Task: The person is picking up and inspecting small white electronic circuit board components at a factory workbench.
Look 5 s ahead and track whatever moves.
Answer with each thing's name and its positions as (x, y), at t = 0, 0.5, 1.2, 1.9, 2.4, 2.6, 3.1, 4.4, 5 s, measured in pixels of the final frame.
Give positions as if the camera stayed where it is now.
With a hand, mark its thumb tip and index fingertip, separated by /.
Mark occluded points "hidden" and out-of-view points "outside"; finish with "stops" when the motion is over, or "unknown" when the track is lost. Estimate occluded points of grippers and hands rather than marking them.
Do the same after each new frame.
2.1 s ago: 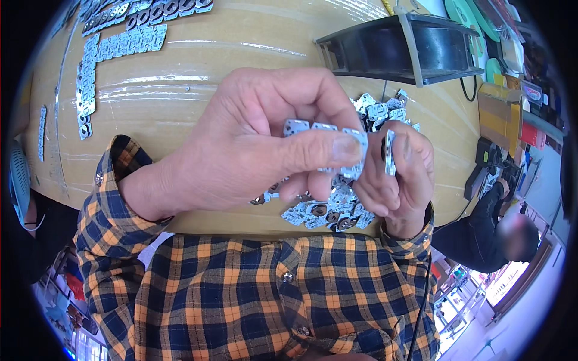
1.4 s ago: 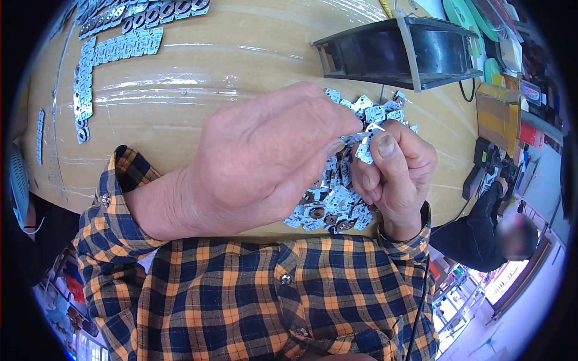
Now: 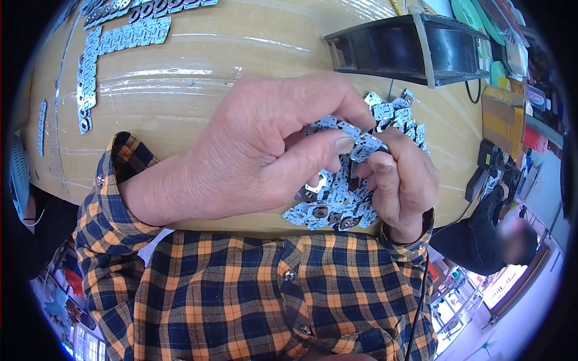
white circuit board strip: (349, 134) (355, 146) (361, 135) (353, 124) (364, 150) (363, 139) (366, 130) (359, 128) (365, 143)
small white circuit board: hidden (379, 156) (374, 145) (349, 157) hidden hidden hidden hidden hidden
small white circuit board: hidden hidden hidden hidden hidden hidden (389, 132) (376, 137) hidden
left hand: (333, 137)/(362, 135) (356, 148)/(359, 139) (336, 135)/(365, 114) (336, 124)/(360, 106) (352, 156)/(372, 145) (352, 146)/(371, 135) (357, 131)/(370, 107) (340, 142)/(365, 126) (353, 148)/(363, 129)
right hand: (363, 154)/(367, 149) (390, 140)/(371, 170) (393, 130)/(371, 163) (362, 145)/(362, 164) (375, 153)/(373, 157) (363, 154)/(367, 152) (408, 120)/(390, 154) (388, 132)/(374, 154) (374, 144)/(371, 146)

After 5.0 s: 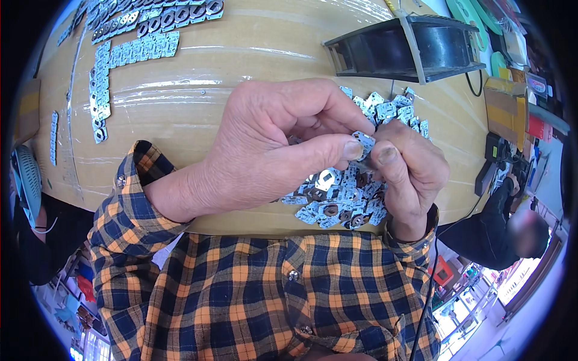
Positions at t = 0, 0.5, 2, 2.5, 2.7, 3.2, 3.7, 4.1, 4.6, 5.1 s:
white circuit board strip with round sockets: (97, 116) (97, 116) (97, 116) (98, 103) (99, 99) (271, 131) (191, 102) (177, 106) (325, 144) (325, 134)
long white circuit board strip: (102, 79) (102, 79) (102, 79) (102, 79) (104, 83) (290, 144) (220, 97) (234, 122) stops
small round metal tool: hidden (380, 144) (414, 131) (418, 123) (413, 121) (377, 135) (384, 133) (384, 131) (387, 132) (379, 140)
left hand: (350, 150)/(360, 131) (345, 147)/(358, 130) (298, 155)/(293, 148) (118, 65)/(100, 49) (113, 87)/(98, 75) (271, 156)/(280, 103) (218, 115)/(210, 65) (191, 87)/(194, 76) (336, 108)/(355, 108) (324, 135)/(347, 108)
right hand: (372, 144)/(369, 147) (373, 149)/(369, 150) (423, 119)/(402, 136) (429, 120)/(409, 134) (424, 110)/(406, 123) (387, 122)/(372, 145) (390, 126)/(377, 143) (395, 122)/(378, 140) (396, 124)/(379, 146) (388, 129)/(372, 154)

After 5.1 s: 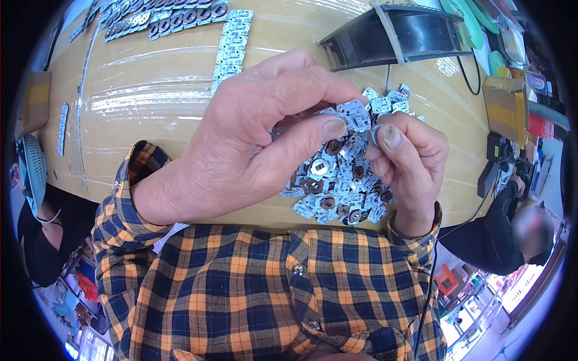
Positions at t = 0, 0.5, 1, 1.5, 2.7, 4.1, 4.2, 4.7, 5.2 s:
white circuit board strip with round sockets: (325, 121) (316, 139) (324, 147) (336, 132) (320, 133) (332, 122) (328, 115) (319, 109) (334, 106)
small round metal tool: (378, 135) (369, 144) hidden hidden (379, 140) hidden hidden hidden hidden
small white circuit board: hidden hidden hidden hidden hidden (374, 142) (372, 149) (384, 126) (377, 128)
left hand: (326, 128)/(347, 104) (325, 148)/(340, 133) (333, 155)/(335, 147) (328, 139)/(350, 119) (330, 143)/(343, 127) (327, 131)/(345, 108) (329, 129)/(346, 107) (324, 124)/(341, 101) (330, 124)/(352, 102)
right hand: (386, 125)/(372, 149) (380, 132)/(364, 154) (356, 160)/(358, 159) (391, 121)/(376, 149) (383, 133)/(374, 145) (385, 130)/(369, 156) (386, 133)/(370, 159) (403, 107)/(389, 146) (391, 108)/(382, 149)

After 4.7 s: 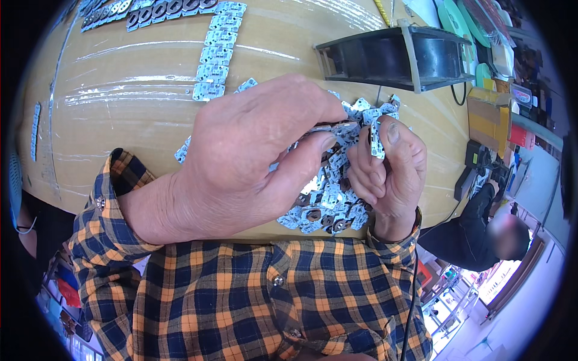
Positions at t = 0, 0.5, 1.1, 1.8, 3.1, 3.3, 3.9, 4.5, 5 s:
white circuit board strip with round sockets: (325, 131) (339, 128) (309, 111) (318, 116) (336, 153) (328, 134) (348, 137) (331, 121) (340, 132)
small white circuit board: (377, 139) (369, 140) (365, 142) (352, 151) hidden hidden hidden hidden hidden
small white circuit board: hidden hidden hidden hidden (383, 151) (376, 144) (365, 146) (375, 135) (377, 130)
left hand: (318, 137)/(341, 115) (324, 136)/(351, 117) (315, 125)/(334, 104) (327, 135)/(341, 123) (346, 158)/(344, 149) (329, 146)/(336, 126) (330, 145)/(345, 124) (329, 135)/(343, 111) (336, 177)/(360, 172)
right hand: (397, 121)/(380, 159) (385, 121)/(372, 161) (388, 125)/(370, 158) (374, 129)/(360, 157) (396, 137)/(386, 173) (391, 134)/(381, 164) (379, 137)/(366, 165) (385, 122)/(384, 155) (389, 119)/(387, 150)

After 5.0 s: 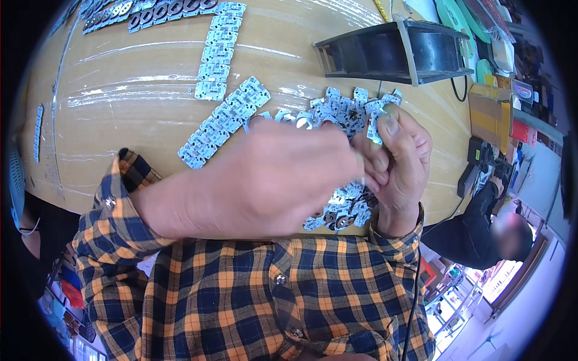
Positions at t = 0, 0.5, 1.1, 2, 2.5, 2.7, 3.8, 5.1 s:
white circuit board strip with round sockets: (336, 127) (345, 138) (318, 140) (333, 139) (344, 141) (341, 140) (335, 119) (343, 146)
small white circuit board: (375, 126) (363, 143) (357, 165) hidden hidden hidden hidden hidden
small white circuit board: hidden hidden hidden hidden hidden (370, 157) (360, 140) hidden
left hand: (334, 173)/(357, 167) (321, 137)/(357, 125) (310, 144)/(332, 134) (324, 148)/(340, 141) (337, 151)/(340, 140) (344, 147)/(345, 144) (327, 135)/(345, 108) (330, 160)/(338, 148)
right hand: (387, 115)/(385, 146) (374, 129)/(372, 158) (370, 139)/(360, 167) (360, 158)/(358, 168) (367, 151)/(359, 168) (384, 140)/(369, 178) (379, 124)/(366, 163) (350, 160)/(352, 172)

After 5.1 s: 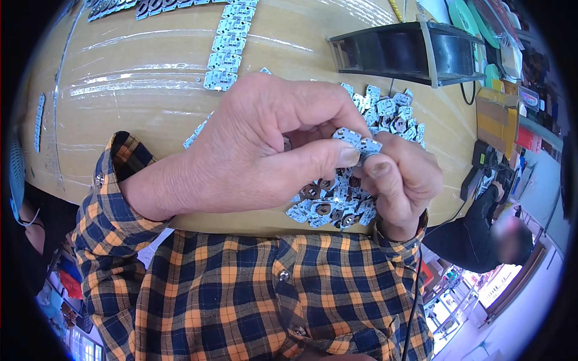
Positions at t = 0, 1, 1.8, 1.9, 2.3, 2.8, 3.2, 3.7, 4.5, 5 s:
white circuit board strip with round sockets: (357, 143) (354, 135) (358, 144) (355, 130) (356, 134) (361, 143) (356, 149) (362, 149) (371, 151) hidden
small round metal tool: hidden hidden hidden hidden hidden hidden (381, 149) hidden hidden (417, 134)
small white circuit board: hidden hidden (377, 149) (374, 143) (365, 150) (368, 153) hidden hidden hidden hidden
left hand: (345, 157)/(352, 145) (344, 148)/(353, 136) (353, 140)/(362, 129) (349, 134)/(360, 117) (342, 136)/(370, 120) (342, 142)/(367, 136) (347, 153)/(358, 140) (353, 162)/(364, 146) (348, 176)/(360, 150) (273, 176)/(270, 161)
right hand: (363, 158)/(364, 170) (350, 149)/(361, 150) (390, 129)/(375, 159) (388, 128)/(373, 152) (381, 132)/(365, 153) (382, 130)/(372, 152) (378, 147)/(374, 153) (366, 149)/(365, 155) (389, 138)/(373, 160) (424, 121)/(410, 146)

